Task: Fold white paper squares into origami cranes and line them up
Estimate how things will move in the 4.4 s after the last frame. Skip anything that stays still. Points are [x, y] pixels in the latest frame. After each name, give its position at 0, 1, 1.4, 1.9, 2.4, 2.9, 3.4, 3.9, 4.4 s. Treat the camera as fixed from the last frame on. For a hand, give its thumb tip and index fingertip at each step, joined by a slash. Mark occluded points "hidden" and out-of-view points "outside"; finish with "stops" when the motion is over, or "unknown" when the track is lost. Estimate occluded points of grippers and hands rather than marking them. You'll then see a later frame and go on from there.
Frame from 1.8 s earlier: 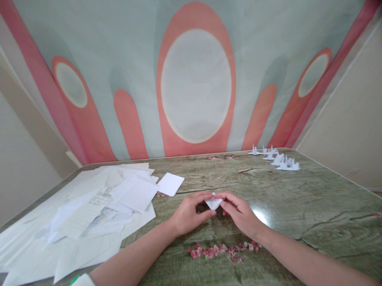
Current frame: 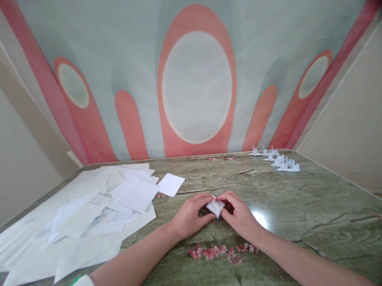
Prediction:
folded white origami paper: [215, 207] [213, 209] [213, 209] [211, 208] [208, 209] [208, 209] [208, 210] stops
left hand: [215, 217]/[219, 201] [208, 208]/[208, 208] [208, 209]/[209, 207] [207, 206]/[210, 204] [204, 209]/[210, 201] [210, 209]/[211, 202] [209, 210]/[212, 202] [207, 209]/[212, 203] [206, 209]/[211, 204]
right hand: [222, 209]/[217, 203] [217, 212]/[214, 207] [216, 213]/[211, 204] [215, 213]/[210, 205] [221, 207]/[215, 208] [217, 208]/[213, 211] [214, 206]/[212, 209] stops

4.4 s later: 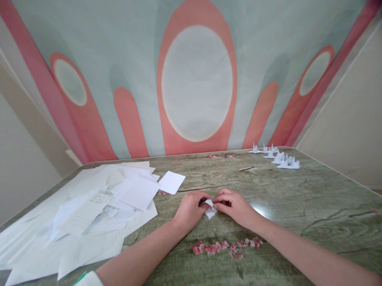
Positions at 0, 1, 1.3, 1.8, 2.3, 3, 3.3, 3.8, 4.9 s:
folded white origami paper: [210, 209] [212, 209] [213, 209] [214, 210] [214, 210] [213, 211] [214, 212] stops
left hand: [207, 206]/[212, 201] [210, 208]/[216, 198] [215, 204]/[217, 199] [214, 203]/[217, 199] [214, 203]/[218, 200] [214, 204]/[220, 202] [215, 207]/[220, 205] [215, 209]/[221, 206] [218, 212]/[221, 207]

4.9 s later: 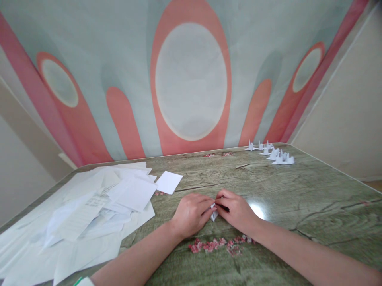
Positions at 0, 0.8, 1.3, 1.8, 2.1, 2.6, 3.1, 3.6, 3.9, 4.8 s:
left hand: [215, 210]/[218, 205] [214, 209]/[218, 206] [216, 213]/[214, 212] [219, 221]/[217, 207] [218, 221]/[217, 206] [220, 228]/[217, 207] [221, 228]/[218, 208] [212, 214]/[216, 210] [211, 214]/[216, 209] [209, 214]/[217, 202]
right hand: [216, 206]/[214, 208] [216, 205]/[214, 208] [217, 206]/[217, 209] [219, 207]/[217, 208] [221, 205]/[216, 205] [224, 210]/[220, 212] [225, 210]/[217, 211] [222, 211]/[217, 215] [223, 222]/[220, 225] [226, 206]/[216, 209]

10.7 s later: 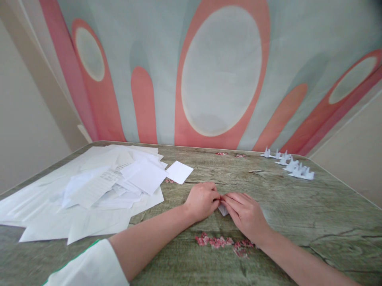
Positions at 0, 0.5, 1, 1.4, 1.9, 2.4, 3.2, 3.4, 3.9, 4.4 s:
right hand: [226, 203]/[219, 200] [227, 203]/[225, 202] [229, 204]/[225, 203] [229, 203]/[227, 203] [230, 205]/[226, 206] [233, 207]/[226, 201] [232, 207]/[224, 204] [234, 207]/[224, 205] [233, 208]/[222, 206] [231, 207]/[221, 205]

